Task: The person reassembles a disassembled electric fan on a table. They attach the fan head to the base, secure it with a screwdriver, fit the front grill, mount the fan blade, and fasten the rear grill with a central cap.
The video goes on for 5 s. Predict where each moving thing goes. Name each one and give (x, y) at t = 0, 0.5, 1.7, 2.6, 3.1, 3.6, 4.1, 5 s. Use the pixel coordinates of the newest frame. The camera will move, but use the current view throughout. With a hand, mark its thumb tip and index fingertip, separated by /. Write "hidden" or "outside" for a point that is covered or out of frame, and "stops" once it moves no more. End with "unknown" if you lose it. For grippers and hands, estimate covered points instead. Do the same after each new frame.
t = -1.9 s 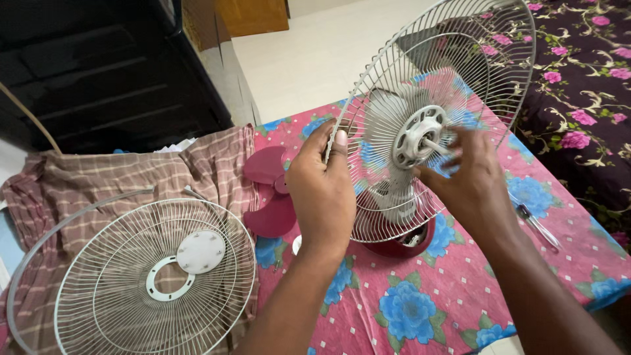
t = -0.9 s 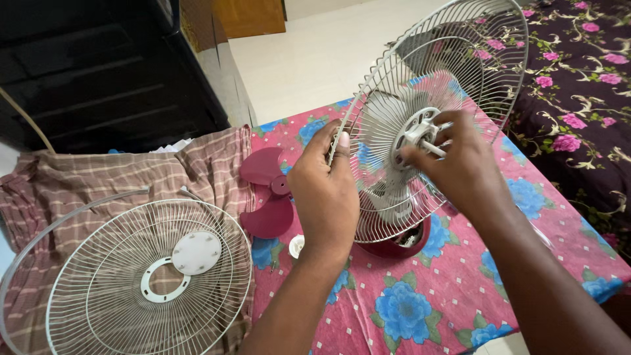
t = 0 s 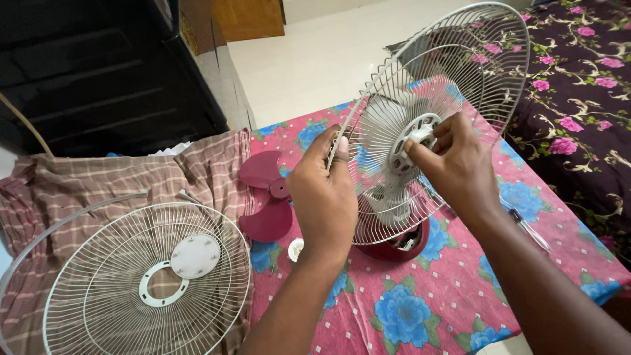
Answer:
small white blade cap: (296, 250) (296, 250) (296, 250) (296, 250) (296, 250) (296, 250) (350, 247) (446, 241)
left hand: (342, 139)/(336, 126) (340, 140)/(335, 128) (344, 141)/(341, 130) (340, 183)/(321, 158) (282, 247)/(260, 222) (248, 265)/(235, 247) (264, 260)/(254, 246) (290, 201)/(273, 174)
right hand: (409, 146)/(439, 136) (424, 133)/(420, 148) (419, 133)/(434, 146) (436, 201)/(423, 217) (362, 277)/(369, 292) (307, 279)/(303, 242) (333, 286)/(324, 277) (434, 245)/(442, 227)

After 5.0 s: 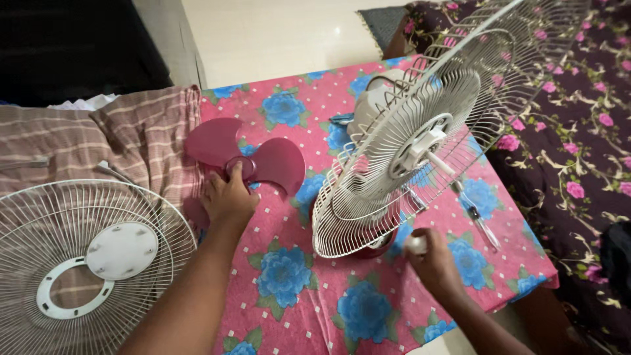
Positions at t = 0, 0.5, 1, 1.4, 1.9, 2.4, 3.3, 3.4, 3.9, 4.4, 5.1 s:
maroon three-blade fan propeller: (242, 168) (225, 165) (138, 164) (444, 346) (621, 301) (602, 279) (534, 273) (520, 267) (520, 261) (524, 230) (513, 207)
left hand: (256, 192)/(236, 159) (244, 186)/(199, 156) (214, 187)/(77, 156) outside/(365, 324) outside outside (546, 332)/(515, 256) (530, 316)/(502, 256) (502, 287)/(488, 244) (480, 223)/(466, 193) (468, 208)/(463, 187)
right hand: (405, 249)/(415, 232) (408, 243)/(415, 229) (474, 248)/(471, 239) (548, 346)/(514, 310) (566, 304)/(533, 269) (552, 276)/(521, 251) (505, 285)/(485, 262) (494, 282)/(478, 263) (508, 280)/(502, 251) (505, 246)/(519, 217) (476, 220)/(498, 194)

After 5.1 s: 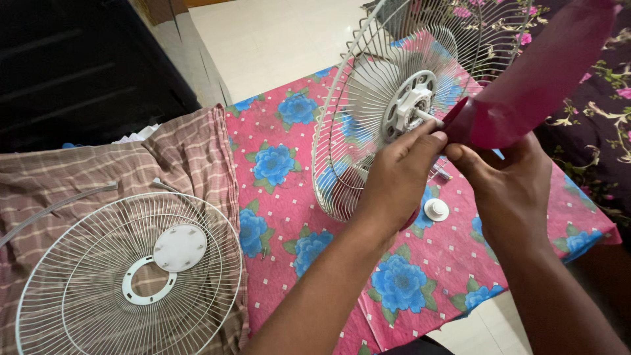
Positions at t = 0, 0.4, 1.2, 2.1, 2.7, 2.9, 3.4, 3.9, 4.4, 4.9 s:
maroon three-blade fan propeller: (470, 122) (464, 117) (458, 114) (438, 119) (423, 117) (419, 113) (418, 113) (418, 118) (417, 118) (424, 114)
small white blade cap: (436, 209) (436, 209) (436, 209) (436, 209) (436, 209) (436, 209) (436, 209) (436, 209) (436, 219) (450, 134)
left hand: (437, 135)/(441, 124) (429, 128)/(451, 137) (427, 121)/(451, 134) (345, 103)/(347, 87) (345, 105)/(349, 85) (344, 108)/(351, 87) (345, 111)/(347, 88) (335, 97)/(341, 112) (351, 103)/(349, 105) (365, 100)/(360, 98)
right hand: (450, 147)/(467, 119) (447, 144)/(471, 113) (443, 140)/(466, 105) (425, 137)/(462, 98) (406, 141)/(446, 95) (403, 134)/(447, 97) (400, 141)/(436, 91) (449, 173)/(441, 184) (438, 225)/(436, 208) (463, 142)/(473, 136)

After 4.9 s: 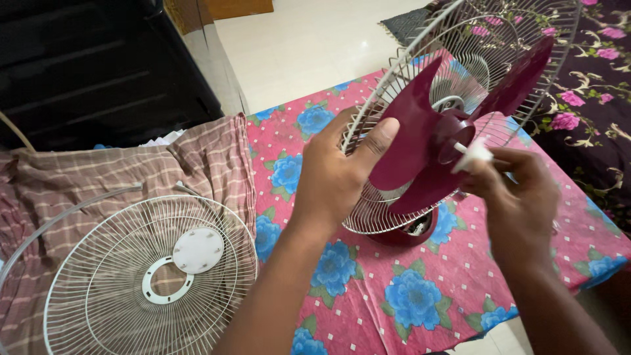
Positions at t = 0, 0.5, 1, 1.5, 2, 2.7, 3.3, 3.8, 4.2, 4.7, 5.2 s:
small white blade cap: (473, 156) (462, 147) (467, 152) (457, 151) (472, 152) (467, 155) (469, 153) (468, 153) (470, 153) (461, 151) (463, 153)
left hand: (394, 123)/(386, 119) (400, 125)/(388, 112) (397, 124)/(388, 113) (399, 123)/(389, 114) (398, 121)/(387, 123) (406, 124)/(392, 114) (410, 124)/(389, 109) stops
right hand: (487, 165)/(496, 158) (458, 160)/(478, 142) (487, 147)/(486, 141) (470, 153)/(473, 146) (472, 161)/(482, 145) (467, 167)/(480, 148) (470, 160)/(486, 143) (470, 160)/(484, 144) (473, 162)/(486, 147) (478, 151)/(477, 151) (477, 150)/(474, 148)

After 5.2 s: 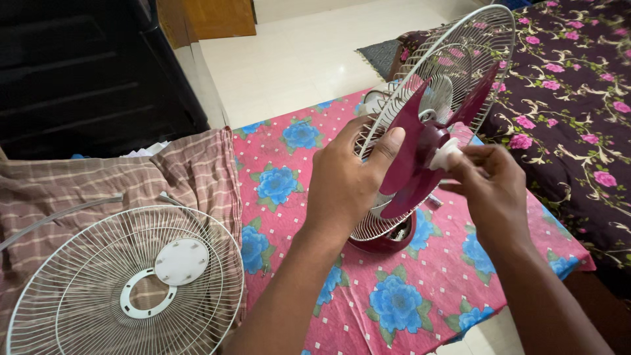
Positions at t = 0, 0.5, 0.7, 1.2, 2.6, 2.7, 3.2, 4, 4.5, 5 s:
small white blade cap: (446, 155) (448, 154) (447, 151) (443, 151) (435, 151) stops
left hand: (399, 129)/(379, 115) (401, 130)/(383, 114) (401, 128)/(382, 115) (397, 126)/(384, 116) (367, 127)/(364, 129) (365, 125)/(362, 131) (365, 124)/(362, 130) (364, 127)/(364, 131) (380, 133)/(364, 127) (381, 150)/(364, 140)
right hand: (457, 155)/(454, 153) (489, 159)/(483, 145) (484, 182)/(468, 151) (461, 169)/(461, 145) (442, 143)/(449, 150) (439, 147)/(451, 149) (439, 144)/(450, 152) (439, 148)/(452, 147) (465, 153)/(450, 164) (454, 188)/(465, 160)

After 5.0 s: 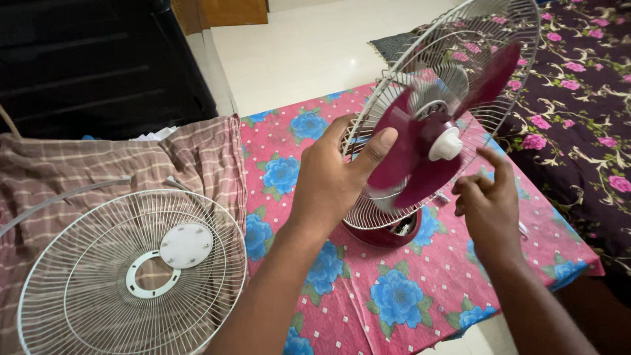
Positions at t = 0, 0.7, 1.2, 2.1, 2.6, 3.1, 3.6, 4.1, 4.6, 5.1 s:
white wire front grill: (142, 274) (142, 274) (142, 274) (157, 268) (273, 151) (280, 139) (286, 145) (286, 145) (286, 145) (295, 144)
flat white plastic disc: (186, 246) (186, 246) (186, 246) (196, 235) (302, 159) (306, 148) (310, 154) (310, 154) (310, 154) (318, 153)
table fan with white rear grill: (419, 124) (398, 188) stops
left hand: (393, 134)/(376, 127) (380, 164)/(346, 128) (265, 251)/(235, 221) (6, 308)/outside (62, 272)/(43, 264) (122, 188)/(111, 177) (253, 264)/(255, 251) (259, 290)/(262, 272) (272, 293)/(270, 259) (265, 289)/(252, 262)
right hand: (462, 182)/(475, 155) (425, 207)/(414, 206) (317, 272)/(315, 275) (253, 252)/(252, 245) (317, 199)/(321, 196) (316, 184)/(318, 188) (280, 239)/(277, 234) (277, 265)/(275, 253) (302, 228)/(303, 219) (317, 191)/(316, 187)

